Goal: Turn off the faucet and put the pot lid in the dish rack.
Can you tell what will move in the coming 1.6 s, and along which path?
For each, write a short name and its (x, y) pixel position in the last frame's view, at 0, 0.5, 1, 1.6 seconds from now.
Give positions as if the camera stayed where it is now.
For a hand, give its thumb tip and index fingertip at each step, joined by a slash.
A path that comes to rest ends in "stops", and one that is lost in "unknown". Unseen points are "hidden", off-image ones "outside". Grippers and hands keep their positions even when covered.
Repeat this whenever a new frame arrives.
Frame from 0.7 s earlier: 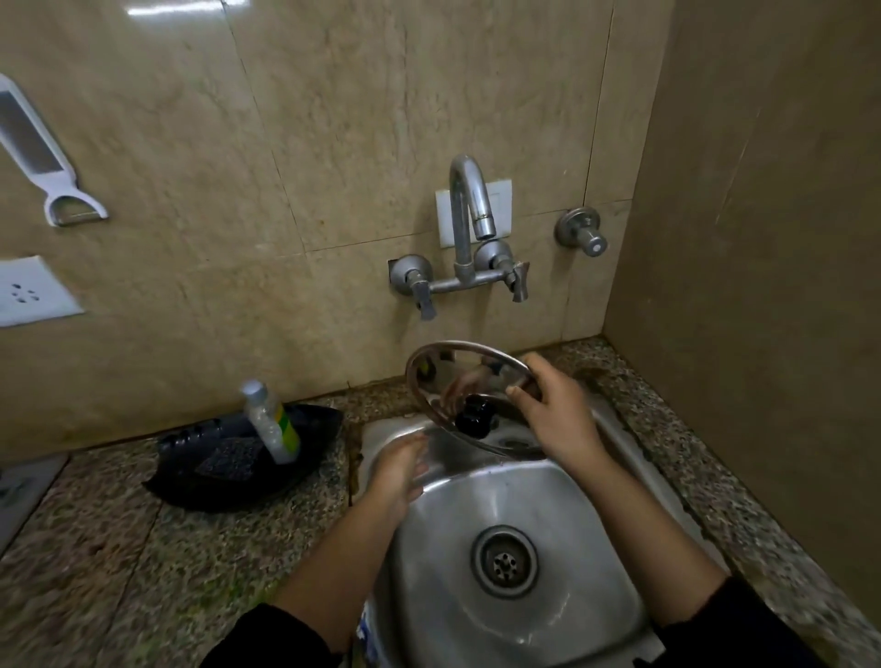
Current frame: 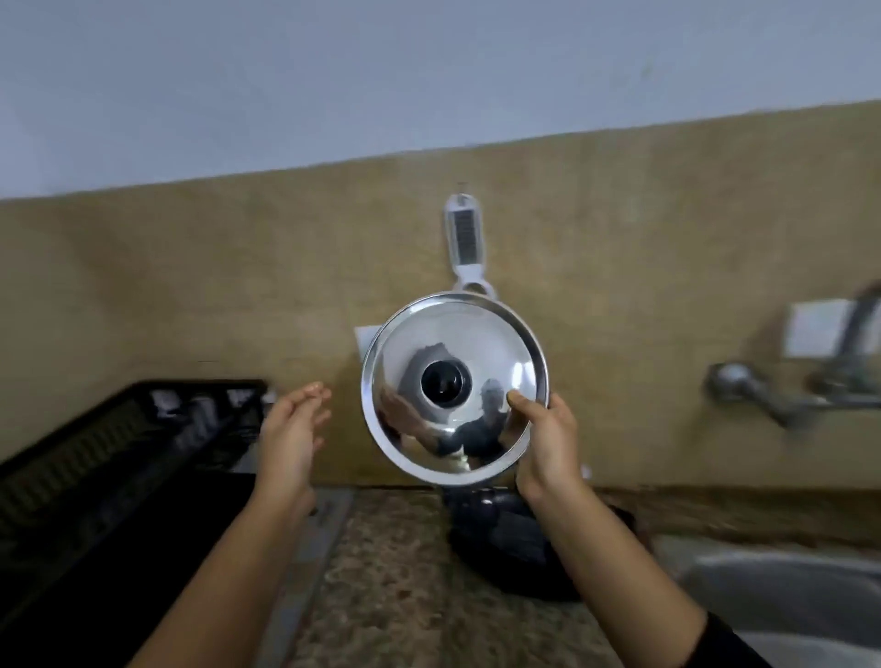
steel pot lid with black knob: (453, 387) (192, 329) (157, 380) (159, 391)
left hand: (317, 397)/(324, 385) (47, 405)/(66, 398) (69, 422)/(83, 416) (86, 425)/(101, 417)
right hand: (507, 398)/(512, 387) (234, 323)/(236, 323) (200, 356)/(200, 362) (214, 368)/(214, 368)

